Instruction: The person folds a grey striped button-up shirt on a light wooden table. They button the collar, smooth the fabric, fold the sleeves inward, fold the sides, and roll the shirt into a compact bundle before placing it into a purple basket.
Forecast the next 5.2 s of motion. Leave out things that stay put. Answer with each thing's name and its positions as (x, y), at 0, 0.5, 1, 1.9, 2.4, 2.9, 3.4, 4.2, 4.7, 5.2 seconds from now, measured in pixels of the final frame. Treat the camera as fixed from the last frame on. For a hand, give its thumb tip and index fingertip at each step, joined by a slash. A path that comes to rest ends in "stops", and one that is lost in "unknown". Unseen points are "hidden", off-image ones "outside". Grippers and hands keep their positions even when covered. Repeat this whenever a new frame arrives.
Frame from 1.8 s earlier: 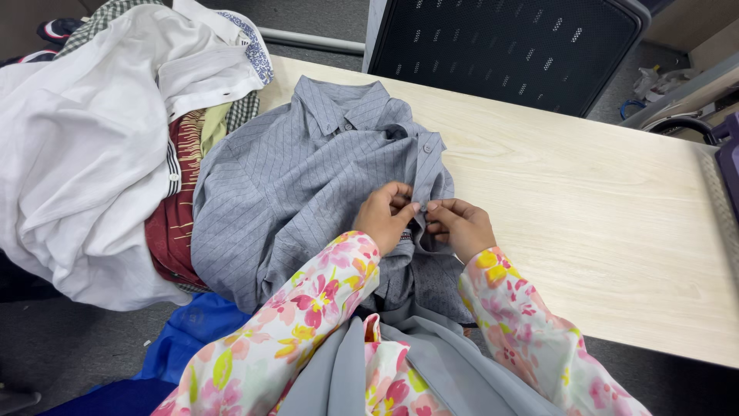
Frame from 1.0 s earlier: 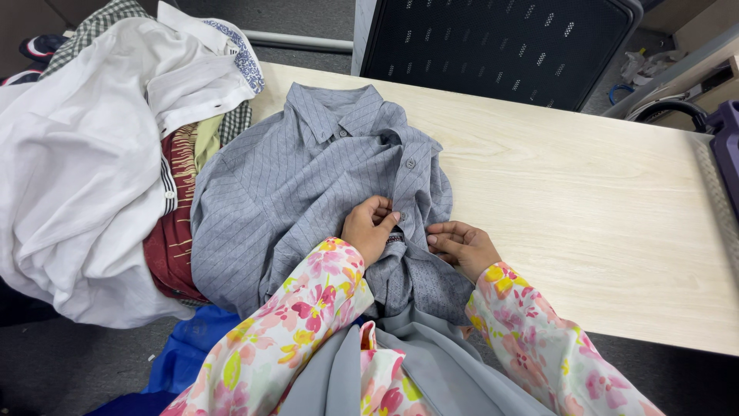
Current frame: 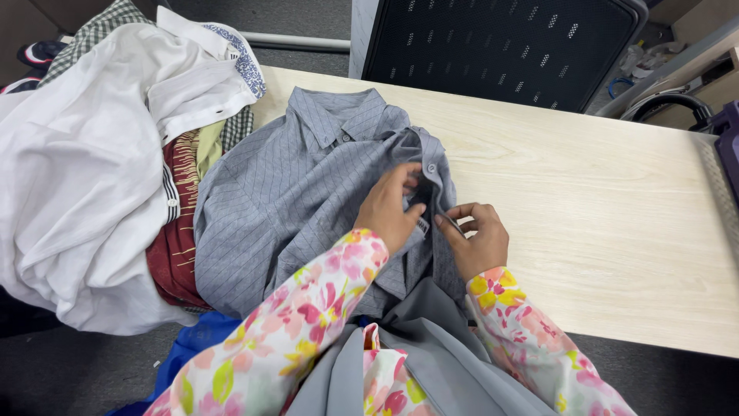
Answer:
grey striped button-up shirt: (326, 203) (319, 209) (321, 213) (323, 226) (323, 224) (323, 225) (323, 225) (323, 224) (338, 221) (415, 217)
left hand: (423, 207)/(419, 168) (380, 209)/(385, 199) (389, 229)/(394, 213) (409, 233)/(399, 226) (407, 236)/(410, 228) (406, 229)/(409, 221) (404, 233)/(408, 224) (411, 228)/(408, 227) (448, 228)/(446, 219) (464, 246)/(411, 195)
right hand: (438, 218)/(450, 215) (435, 229)/(443, 226) (420, 222)/(425, 220) (417, 240)/(424, 242) (419, 239)/(425, 237) (430, 229)/(419, 230) (420, 239)/(420, 237) (429, 236)/(423, 238) (460, 216)/(451, 219) (582, 141)/(582, 142)

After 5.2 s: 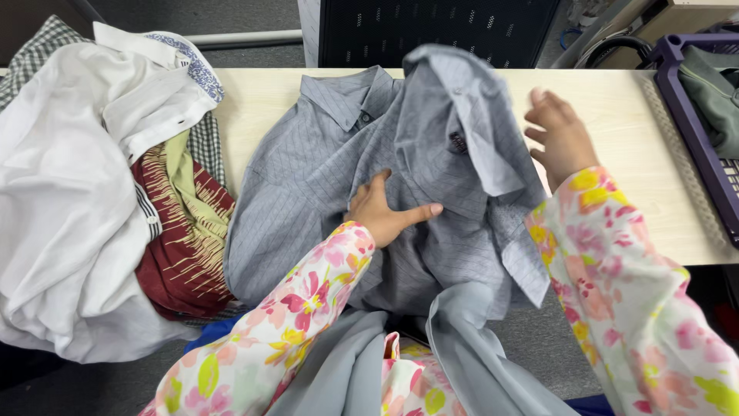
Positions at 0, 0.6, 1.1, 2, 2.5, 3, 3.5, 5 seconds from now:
grey striped button-up shirt: (387, 191) (372, 189) (353, 197) (458, 163) (461, 82) (440, 35) (418, 118) (409, 137)
left hand: (437, 212)/(381, 170) (393, 183)/(347, 161) (375, 212)/(345, 178) (426, 56)/(452, 75) outside (148, 58)/(197, 39) (322, 155)/(305, 148) (313, 207)/(322, 193)
right hand: (537, 91)/(540, 94) (542, 133)/(539, 132) (428, 158)/(418, 170) (517, 104)/(488, 107) (481, 156)/(466, 161) outside (432, 225)/(432, 176) (513, 209)/(505, 190)

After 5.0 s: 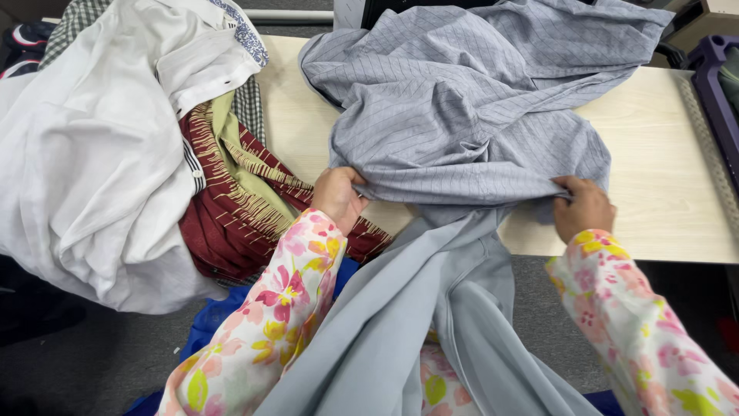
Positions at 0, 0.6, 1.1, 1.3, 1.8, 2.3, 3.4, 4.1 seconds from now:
grey striped button-up shirt: (468, 116) (485, 128) (480, 138) (479, 139) (469, 132) (502, 115) (477, 120) (520, 112)
left hand: (363, 178)/(371, 166) (370, 117)/(332, 93) (356, 93)/(340, 99) (344, 81)/(340, 76) (324, 66)/(326, 68) (434, 70)/(430, 73) (388, 153)/(385, 138) (457, 188)/(470, 146)
right hand: (560, 200)/(554, 180) (617, 195)/(602, 175) (518, 151)/(496, 104) (517, 154)/(508, 124) (667, 53)/(660, 73) (396, 189)/(365, 122) (655, 142)/(664, 149) (506, 189)/(524, 127)

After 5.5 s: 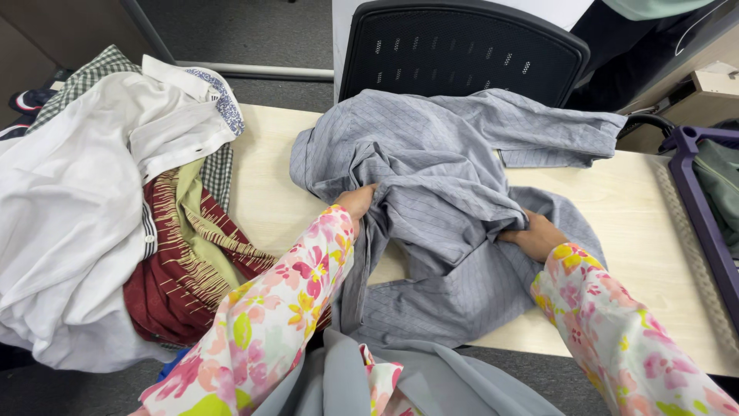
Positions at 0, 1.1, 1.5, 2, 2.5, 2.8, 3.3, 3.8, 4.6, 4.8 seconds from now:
grey striped button-up shirt: (445, 202) (429, 139) (438, 237) (408, 269) (420, 258) (431, 263) (423, 242) (423, 236) (432, 237) (438, 235)
left hand: (382, 182)/(373, 195) (302, 204)/(299, 194) (332, 282)/(345, 268) (243, 385)/(258, 339) (284, 411)/(295, 381) outside/(254, 384) (317, 257)/(304, 246) (361, 248)/(315, 199) (354, 246)/(311, 202) (351, 244)/(304, 201)
right hand: (497, 239)/(500, 217) (605, 223)/(582, 198) (537, 300)/(529, 301) (510, 260)/(497, 252) (592, 274)/(582, 262) (581, 279)/(579, 269) (562, 253)/(582, 238) (563, 212)/(581, 202) (572, 170)/(557, 174) (625, 142)/(608, 138)

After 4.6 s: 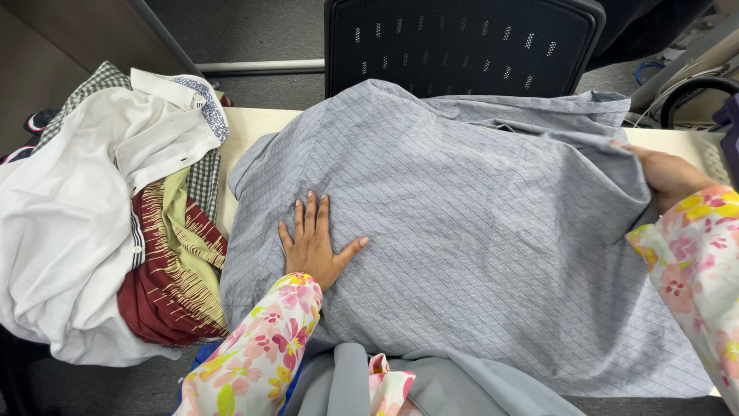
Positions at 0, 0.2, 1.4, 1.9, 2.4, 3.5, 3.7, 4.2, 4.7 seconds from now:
left hand: (366, 242)/(320, 196) (362, 240)/(312, 195) (347, 87)/(316, 90) (321, 54)/(312, 63) (437, 213)/(424, 166) (420, 216)/(391, 168) (405, 161)/(381, 127) (414, 171)/(414, 131) (412, 223)/(402, 179)
right hand: (619, 149)/(601, 154) (690, 112)/(667, 108) (588, 168)/(597, 171) (682, 112)/(665, 116) (439, 213)/(451, 173) (535, 137)/(540, 131) (546, 111)/(555, 110) (450, 157)/(463, 124) (465, 228)/(484, 193)

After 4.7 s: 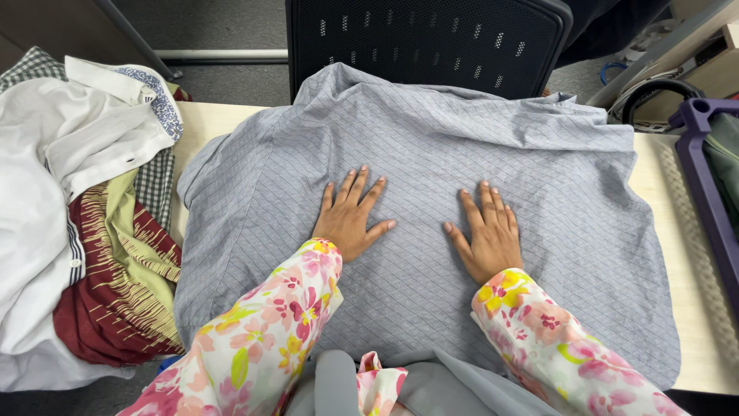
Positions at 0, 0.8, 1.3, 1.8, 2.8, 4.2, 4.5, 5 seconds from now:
grey striped button-up shirt: (425, 222) (425, 222) (425, 222) (448, 235) (459, 242) (459, 209) (452, 209) (439, 213)
left hand: (393, 224)/(382, 178) (351, 259)/(336, 225) (290, 302)/(242, 280) (285, 323)/(272, 312) (313, 308)/(332, 308) (343, 330)/(320, 274) (341, 299)/(340, 262) (359, 295)/(350, 275)
right hand: (446, 227)/(464, 190) (422, 287)/(438, 245) (406, 323)/(415, 283) (411, 320)/(417, 284) (333, 376)/(351, 338) (627, 307)/(642, 303) (625, 329)/(629, 296) (644, 317)/(664, 314)

